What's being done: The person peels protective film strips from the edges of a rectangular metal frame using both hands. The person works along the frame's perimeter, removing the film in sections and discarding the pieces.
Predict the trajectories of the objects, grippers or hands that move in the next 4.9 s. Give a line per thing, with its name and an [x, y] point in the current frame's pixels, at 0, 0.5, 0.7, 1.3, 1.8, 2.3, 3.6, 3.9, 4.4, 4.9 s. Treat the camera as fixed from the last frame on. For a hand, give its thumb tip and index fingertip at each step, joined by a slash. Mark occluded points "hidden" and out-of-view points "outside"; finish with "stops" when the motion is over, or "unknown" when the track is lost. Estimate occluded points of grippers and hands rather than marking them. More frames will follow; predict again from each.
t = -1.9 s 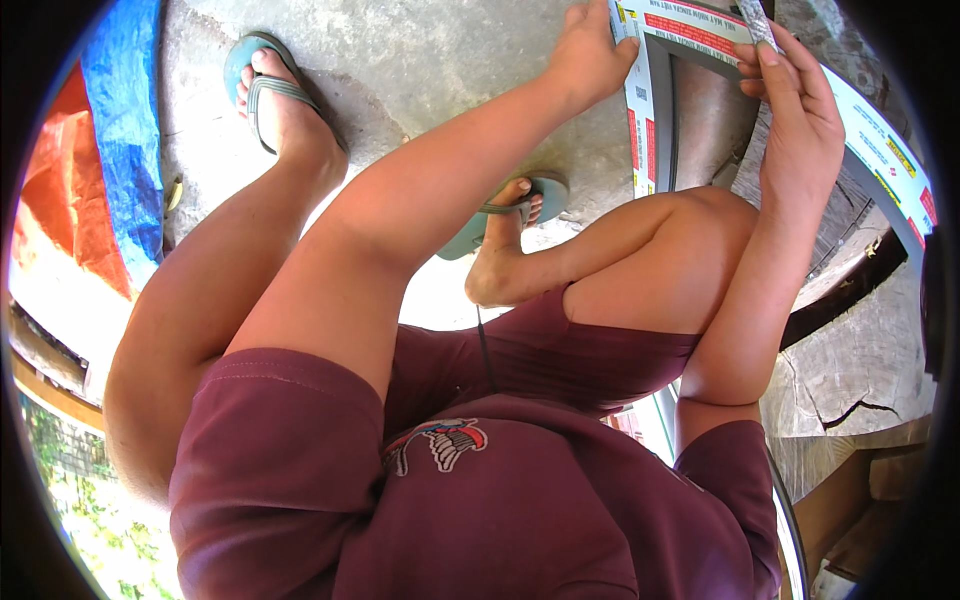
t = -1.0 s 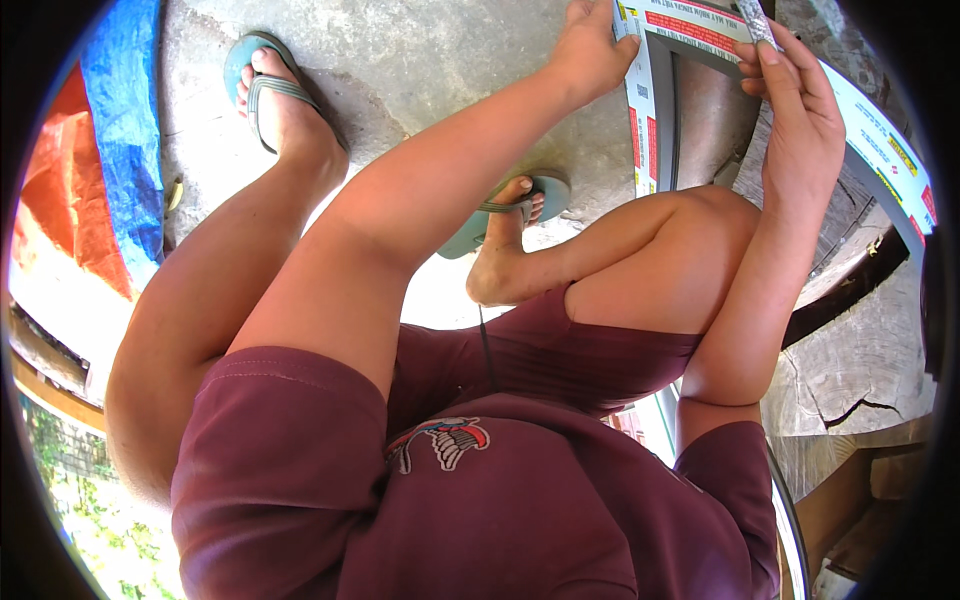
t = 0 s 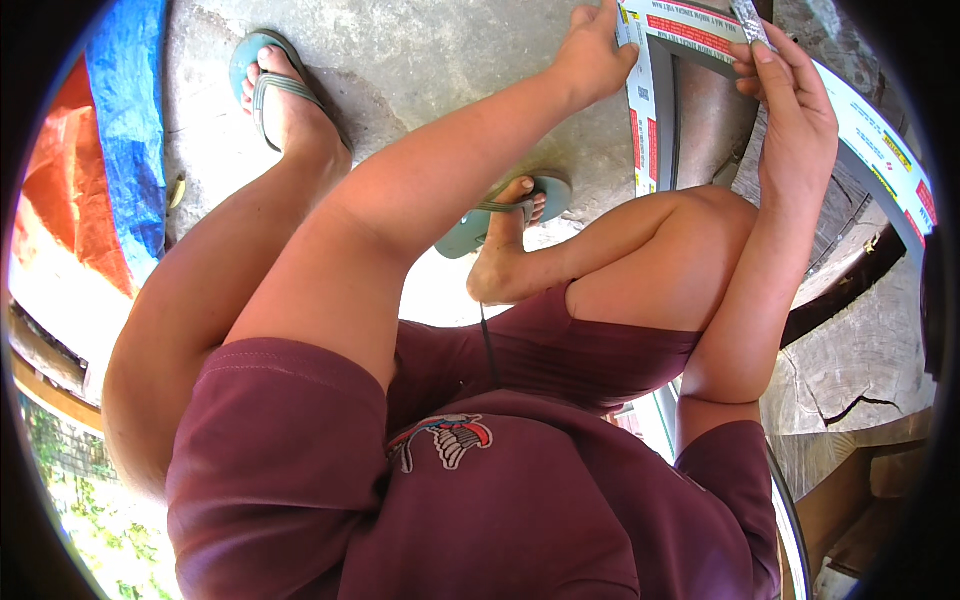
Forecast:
metal utility knife: [750, 24] [748, 21] [753, 31] [761, 47] hidden hidden hidden hidden hidden hidden
left hand: [626, 43]/outside [618, 28]/[599, 2] [607, 2]/outside outside [606, 4]/[587, 1] [609, 3]/[594, 3] [633, 40]/[603, 24] [605, 22]/[596, 23] [606, 19]/[618, 28] outside/[624, 9]
right hand: [763, 51]/[756, 26] [762, 48]/[751, 24] [762, 52]/[753, 26] [757, 49]/[751, 24] [756, 51]/[752, 26] [752, 48]/[748, 24] [744, 53]/[735, 28] [741, 52]/[732, 28] [702, 56]/[705, 25] [693, 48]/[690, 22]

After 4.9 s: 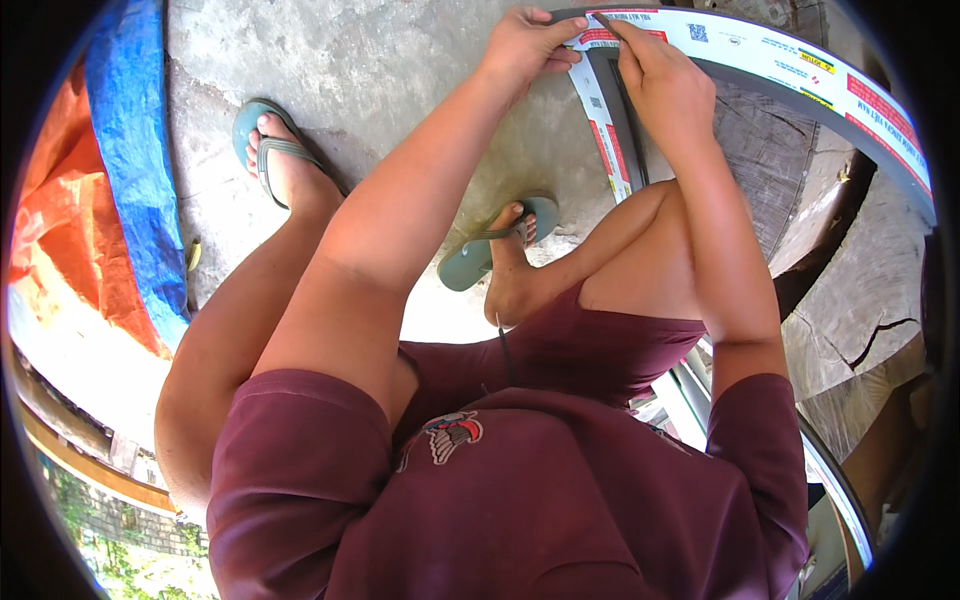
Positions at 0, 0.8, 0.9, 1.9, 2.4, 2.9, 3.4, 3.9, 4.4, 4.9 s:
piece of printed protective film: [578, 26] [588, 36] [589, 35] [587, 37] hidden hidden hidden hidden [462, 18] [463, 24]
left hand: [576, 16]/[564, 28] [571, 25]/[565, 42] [573, 25]/[566, 43] [573, 23]/[581, 31] outside/[552, 7] outside [496, 18]/[488, 20] [456, 8]/outside [521, 31]/[505, 25] [547, 49]/[547, 48]
right hand: [626, 47]/[617, 24] [610, 42]/[601, 19] [613, 41]/[604, 18] [612, 39]/[603, 29] [645, 119]/[632, 93] [641, 115]/[622, 94] [633, 119]/[612, 100] [628, 118]/[607, 101] [638, 128]/[619, 108] [639, 107]/[630, 77]

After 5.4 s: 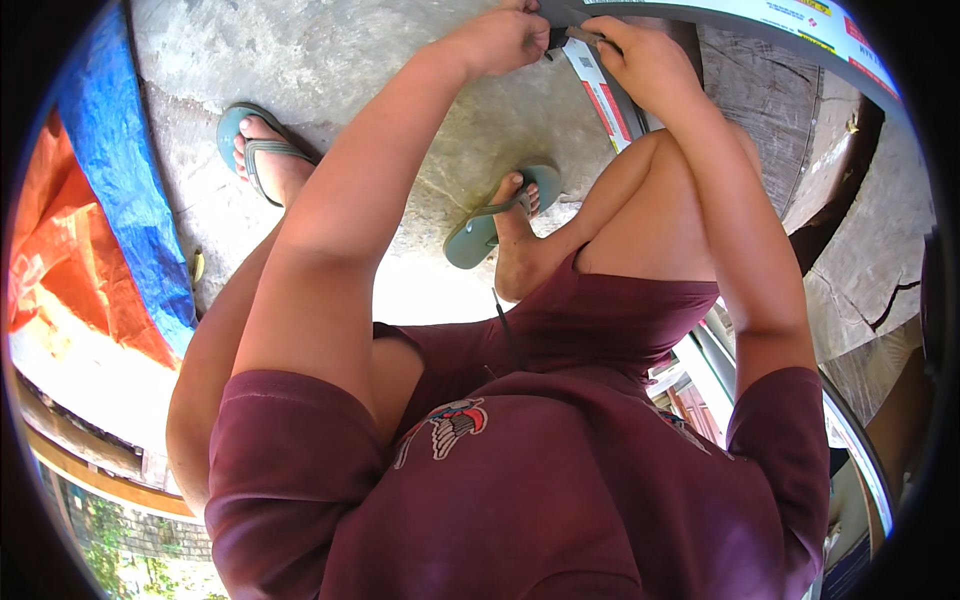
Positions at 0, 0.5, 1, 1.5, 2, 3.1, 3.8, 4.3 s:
metal utility knife: [585, 36] [583, 37] [582, 38] [592, 54] [603, 73] [577, 65] [606, 115] [562, 108]
piece of printed protective film: hidden hidden hidden hidden [552, 35] [540, 36] [567, 50] hidden
left hand: [534, 46]/[535, 44] [550, 47]/[544, 40] [541, 42]/[540, 39] [540, 43]/[538, 40] [531, 28]/[532, 22] [512, 19]/[505, 27] [566, 41]/[553, 47] [547, 23]/[542, 31]
right hand: [601, 42]/[589, 22] [574, 27]/[580, 31] [602, 41]/[586, 30] [571, 25]/[568, 28] [623, 76]/[607, 61] [584, 64]/[574, 55] [618, 109]/[612, 103] [573, 123]/[563, 115]

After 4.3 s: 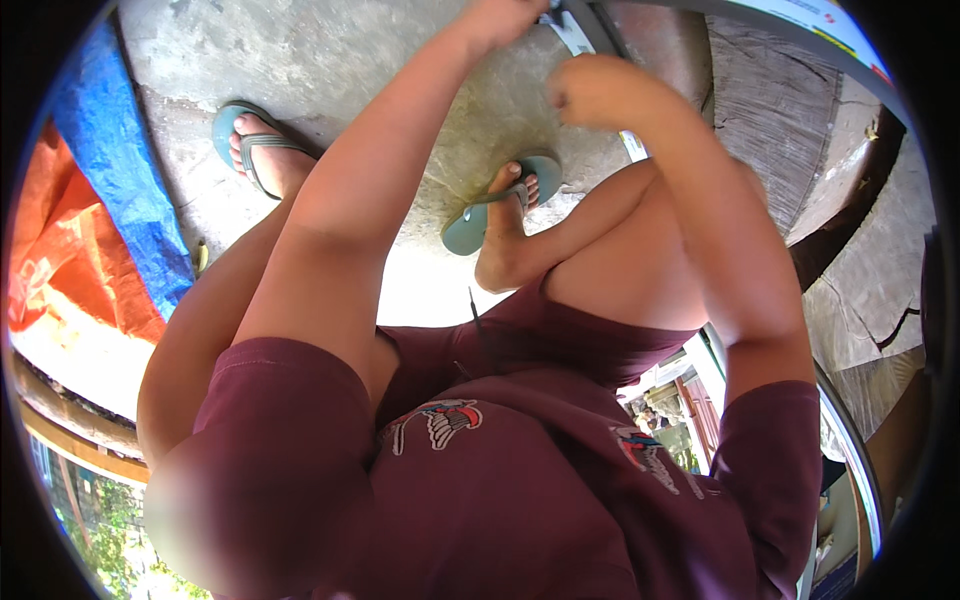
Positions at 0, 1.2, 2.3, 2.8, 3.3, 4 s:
metal utility knife: [559, 100] [780, 441] hidden hidden hidden hidden
left hand: [546, 11]/[542, 19] [79, 341]/[80, 343] unknown
right hand: [570, 116]/[562, 108] [781, 463]/[757, 445] unknown

